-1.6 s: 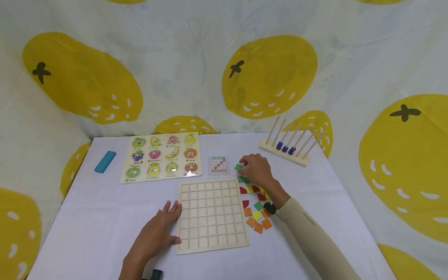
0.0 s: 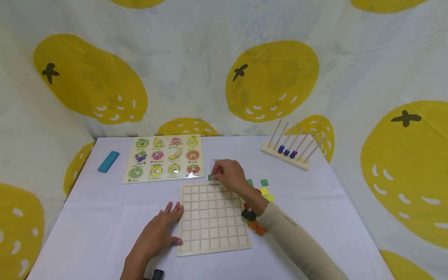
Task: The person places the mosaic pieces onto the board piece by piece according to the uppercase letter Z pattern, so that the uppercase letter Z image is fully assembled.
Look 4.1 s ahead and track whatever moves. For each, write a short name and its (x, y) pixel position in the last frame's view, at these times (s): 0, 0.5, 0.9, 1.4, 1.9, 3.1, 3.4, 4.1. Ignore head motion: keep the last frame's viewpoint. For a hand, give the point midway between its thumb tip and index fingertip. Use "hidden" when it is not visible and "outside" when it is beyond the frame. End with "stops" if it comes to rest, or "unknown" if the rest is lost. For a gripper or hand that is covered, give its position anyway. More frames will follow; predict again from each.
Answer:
green square tile: (211, 177) (197, 188) stops
green square tile: (242, 182) (242, 182) (242, 182) (242, 182) hidden (242, 179) (232, 175) (203, 187)
right hand: (216, 178) (203, 186) (199, 188) (208, 185) (238, 177) (248, 178) (237, 176) (209, 186)

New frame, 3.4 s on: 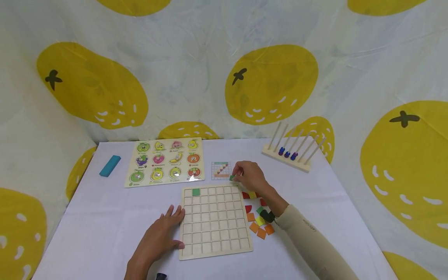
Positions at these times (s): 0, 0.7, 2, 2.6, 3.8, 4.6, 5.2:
green square tile: (232, 178) (204, 190) stops
green square tile: (250, 185) (250, 185) hidden (250, 185) (228, 179) (212, 189) (212, 191)
right hand: (238, 178) (210, 189) (235, 181) (254, 186) (232, 180) (216, 188) (217, 190)

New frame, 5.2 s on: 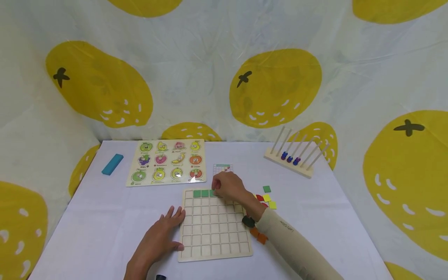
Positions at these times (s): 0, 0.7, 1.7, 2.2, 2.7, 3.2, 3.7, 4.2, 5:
green square tile: (267, 189) hidden (264, 189) (248, 185) (224, 190) (221, 193) stops
right hand: (218, 192) (251, 183) (268, 190) (253, 185) (228, 190) (224, 192) (227, 188) (255, 186) (265, 214)

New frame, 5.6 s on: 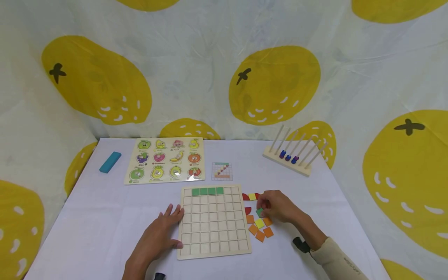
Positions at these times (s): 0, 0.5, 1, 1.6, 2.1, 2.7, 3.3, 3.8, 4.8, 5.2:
green square tile: (260, 212) (256, 207) (238, 193) (228, 189) stops
red quarter-circle tile: (245, 198) (245, 198) (245, 198) (245, 198) (245, 198) (245, 198) (246, 197) (243, 193) (228, 197) (228, 198)
right hand: (265, 213) (262, 206) (244, 192) (232, 189) (232, 189) (247, 194) (248, 199) (245, 195) (233, 197) (232, 199)

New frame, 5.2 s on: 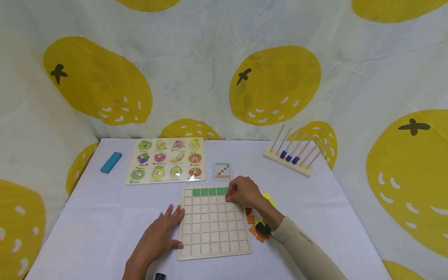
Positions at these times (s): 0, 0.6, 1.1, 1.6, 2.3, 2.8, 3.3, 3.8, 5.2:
yellow square tile: hidden hidden hidden hidden (253, 199) (250, 194) (234, 191) (221, 195) (221, 198)
right hand: (233, 199) (233, 196) (235, 199) (248, 190) (258, 199) (255, 194) (240, 191) (227, 195) (254, 200)

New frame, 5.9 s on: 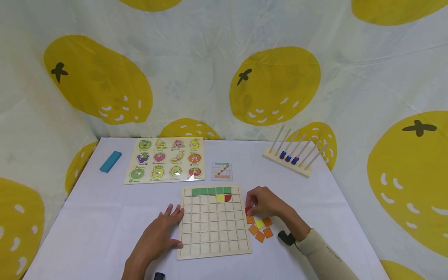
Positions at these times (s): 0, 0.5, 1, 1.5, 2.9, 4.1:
red quarter-circle tile: (249, 209) (242, 200) (224, 202) (221, 206) stops
yellow square tile: (266, 196) (266, 196) (266, 196) (266, 196) hidden (253, 193)
right hand: (252, 212) (246, 201) (227, 205) (223, 206) (262, 192) (257, 193)

